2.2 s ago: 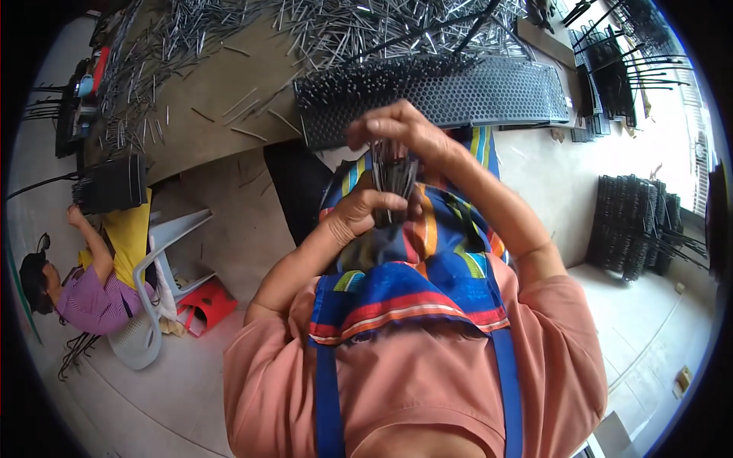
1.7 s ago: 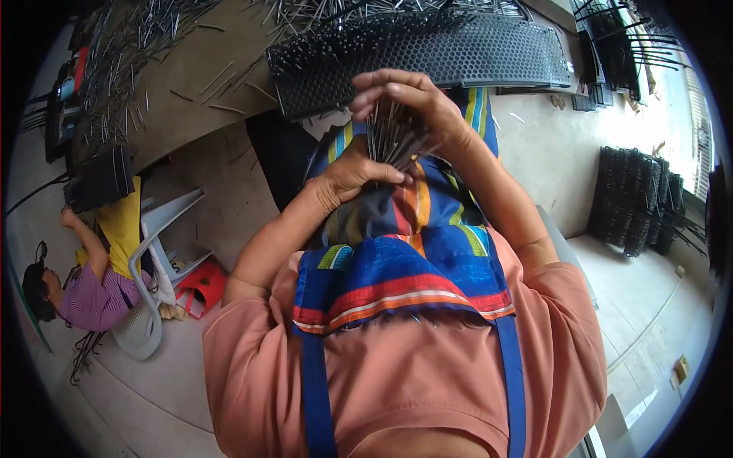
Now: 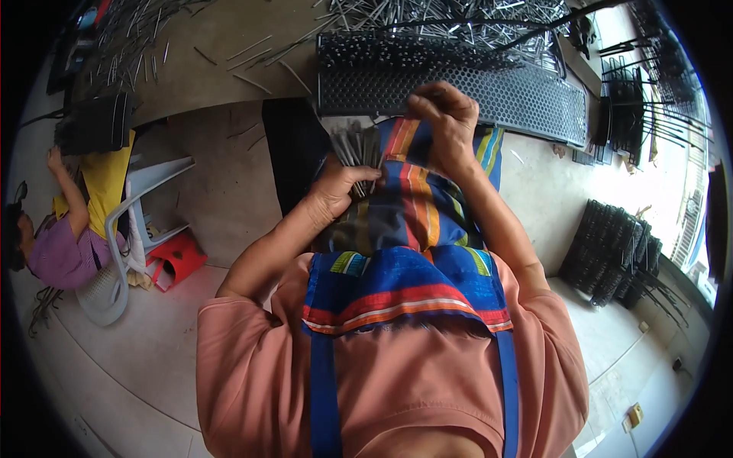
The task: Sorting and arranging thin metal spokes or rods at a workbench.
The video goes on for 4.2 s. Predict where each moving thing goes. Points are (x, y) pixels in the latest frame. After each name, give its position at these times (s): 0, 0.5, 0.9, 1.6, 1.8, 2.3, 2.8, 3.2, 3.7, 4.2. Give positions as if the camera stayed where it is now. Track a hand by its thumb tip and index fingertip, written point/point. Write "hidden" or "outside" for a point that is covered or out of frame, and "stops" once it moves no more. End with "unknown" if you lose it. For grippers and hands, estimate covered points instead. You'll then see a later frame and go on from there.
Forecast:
bundle of thin metal rods: (357, 152) (324, 140) (323, 136) (331, 133) (326, 131) (331, 126) (331, 126) (344, 130) (338, 124) (342, 123)
left hand: (378, 175)/(383, 159) (346, 154)/(346, 141) (346, 148)/(345, 137) (355, 145)/(353, 126) (354, 141)/(353, 128) (355, 138)/(355, 134) (356, 135)/(354, 132) (366, 145)/(363, 129) (363, 135)/(363, 130) (364, 138)/(366, 137)
right hand: (413, 102)/(413, 97) (348, 67)/(347, 62) (330, 68)/(331, 58) (349, 112)/(354, 115) (366, 92)/(367, 92) (362, 65)/(361, 59) (347, 71)/(345, 58) (362, 118)/(363, 119) (383, 67)/(384, 61) (364, 66)/(366, 57)

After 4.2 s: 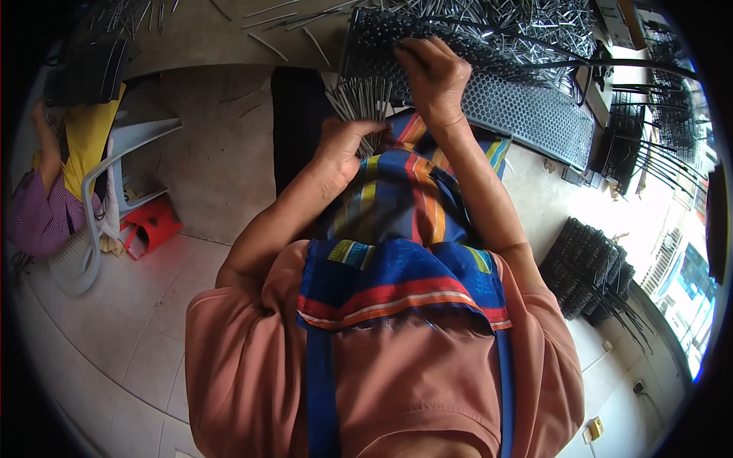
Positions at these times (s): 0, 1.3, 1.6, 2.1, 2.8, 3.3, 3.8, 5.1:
bundle of thin metal rods: (362, 105) (368, 105) (370, 109) (375, 111) (382, 112) (381, 112) (387, 113) (382, 128)
left hand: (383, 125)/(384, 124) (389, 124)/(392, 119) (400, 127)/(401, 117) (398, 130)/(399, 127) (407, 131)/(409, 121) (401, 133)/(402, 123) (406, 135)/(408, 124) (399, 149)/(401, 140)
right hand: (401, 52)/(405, 42) (422, 61)/(425, 57) (409, 93)/(411, 94) (447, 61)/(450, 55) (422, 94)/(423, 96) (455, 71)/(458, 65) (451, 78)/(453, 63) (484, 83)/(487, 78)

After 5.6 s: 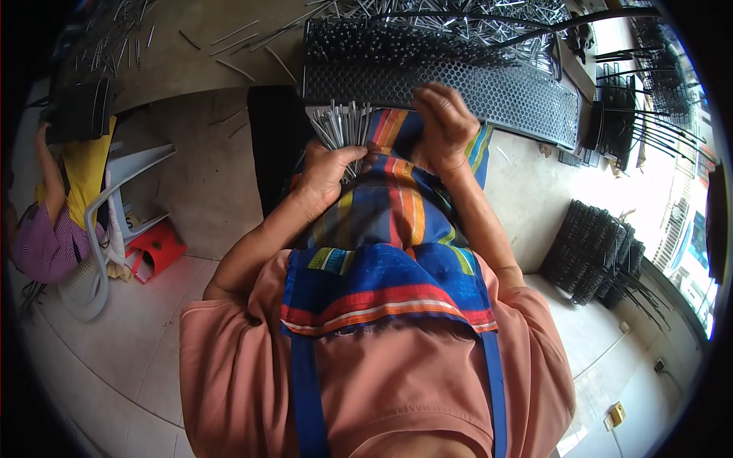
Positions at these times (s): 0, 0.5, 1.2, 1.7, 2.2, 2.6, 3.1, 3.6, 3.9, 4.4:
bundle of thin metal rods: (344, 132) (349, 125) (350, 123) (314, 127) (309, 122) (305, 120) (303, 121) (322, 131) (320, 125) (316, 119)
left hand: (366, 148)/(367, 139) (368, 146)/(373, 136) (372, 146)/(376, 132) (339, 138)/(340, 131) (332, 132)/(335, 127) (328, 128)/(330, 120) (332, 125)/(337, 119) (347, 147)/(349, 142) (344, 137)/(347, 132) (340, 129)/(344, 126)
right hand: (420, 101)/(420, 92) (424, 61)/(424, 51) (417, 89)/(417, 73) (368, 64)/(371, 63) (334, 58)/(336, 52) (316, 62)/(322, 55) (349, 70)/(350, 70) (349, 61)/(350, 56) (347, 61)/(348, 53) (333, 60)/(333, 53)

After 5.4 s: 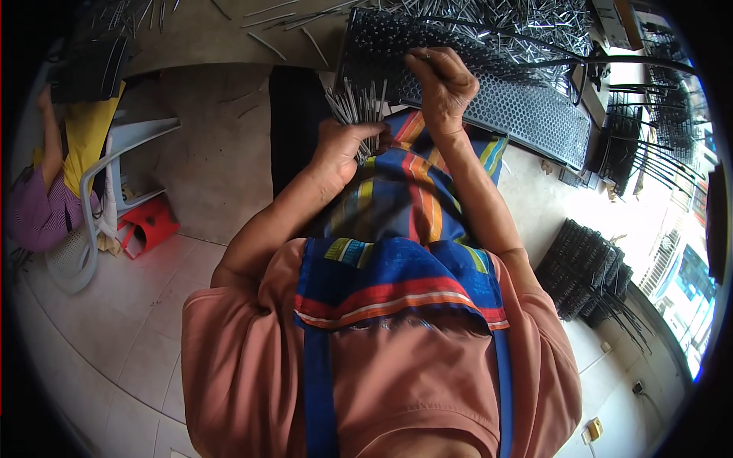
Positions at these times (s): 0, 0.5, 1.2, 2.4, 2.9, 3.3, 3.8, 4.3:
bundle of thin metal rods: (360, 111) (357, 107) (361, 110) (371, 109) (376, 114) (376, 110) stops
left hand: (382, 126)/(382, 118) (379, 125)/(382, 119) (388, 123)/(392, 116) (398, 126)/(404, 116) (395, 133)/(399, 124) (396, 129)/(400, 118) stops
right hand: (411, 60)/(413, 54) (403, 57)/(404, 48) (411, 93)/(413, 96) (418, 95)/(417, 95) (446, 68)/(451, 65) (446, 70)/(451, 69) (440, 75)/(445, 71) (436, 76)/(440, 68)

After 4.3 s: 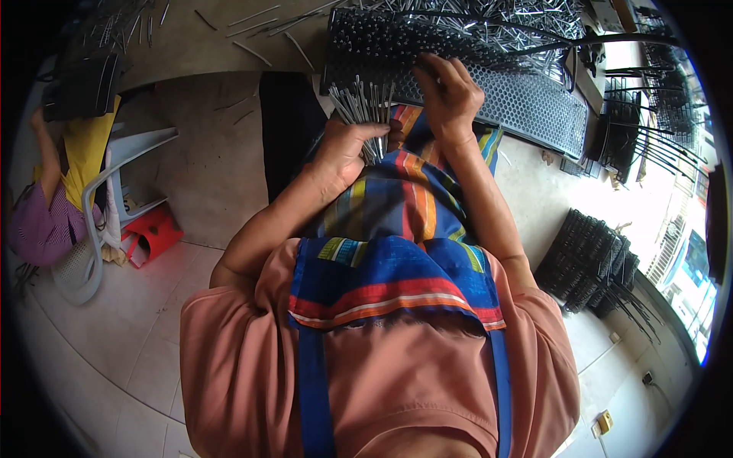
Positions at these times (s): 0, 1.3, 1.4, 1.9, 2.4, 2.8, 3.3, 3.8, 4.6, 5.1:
bundle of thin metal rods: (365, 109) (360, 113) (366, 116) (330, 115) (331, 129) (321, 120) (317, 113) (319, 113) (320, 109) (325, 108)
left hand: (385, 128)/(389, 113) (385, 132)/(388, 119) (388, 133)/(392, 119) (356, 122)/(359, 112) (351, 145)/(355, 132) (343, 132)/(350, 124) (340, 121)/(347, 116) (341, 120)/(346, 112) (342, 119)/(349, 112) (352, 108)/(359, 105)
right hand: (418, 70)/(423, 61) (413, 89)/(418, 82) (394, 105)/(398, 101) (355, 101)/(357, 98) (362, 52)/(363, 46) (352, 57)/(353, 50) (341, 51)/(344, 45) (338, 62)/(340, 56) (348, 57)/(353, 51) (371, 72)/(371, 67)

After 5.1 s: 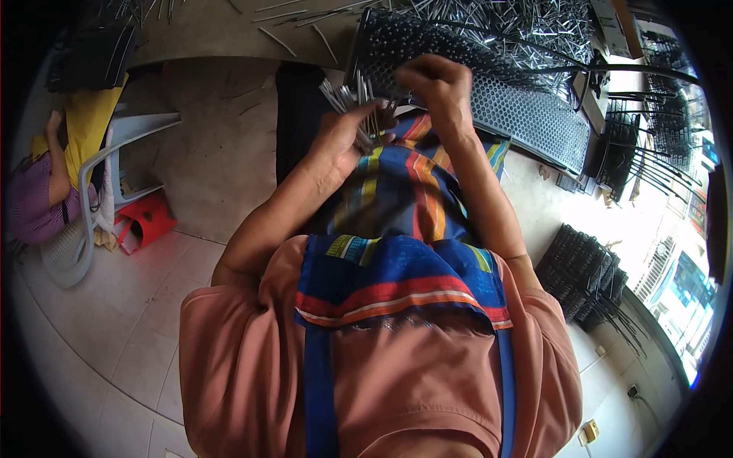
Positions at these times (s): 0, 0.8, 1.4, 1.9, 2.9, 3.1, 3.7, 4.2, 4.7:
bundle of thin metal rods: (352, 103) (358, 111) (370, 105) (374, 127) (368, 111) (362, 107) (361, 123) (371, 113) (368, 108)
left hand: (379, 106)/(385, 105) (380, 125)/(386, 118) (390, 120)/(398, 109) (389, 143)/(398, 136) (387, 124)/(392, 116) (382, 122)/(387, 112) (378, 138)/(384, 135) (391, 129)/(394, 120) (391, 122)/(395, 113)
right hand: (405, 74)/(405, 69) (401, 60)/(405, 52) (397, 91)/(399, 86) (428, 62)/(433, 58) (415, 69)/(418, 64) (415, 70)/(417, 64) (408, 66)/(405, 60) (424, 71)/(427, 64) (420, 82)/(425, 78)

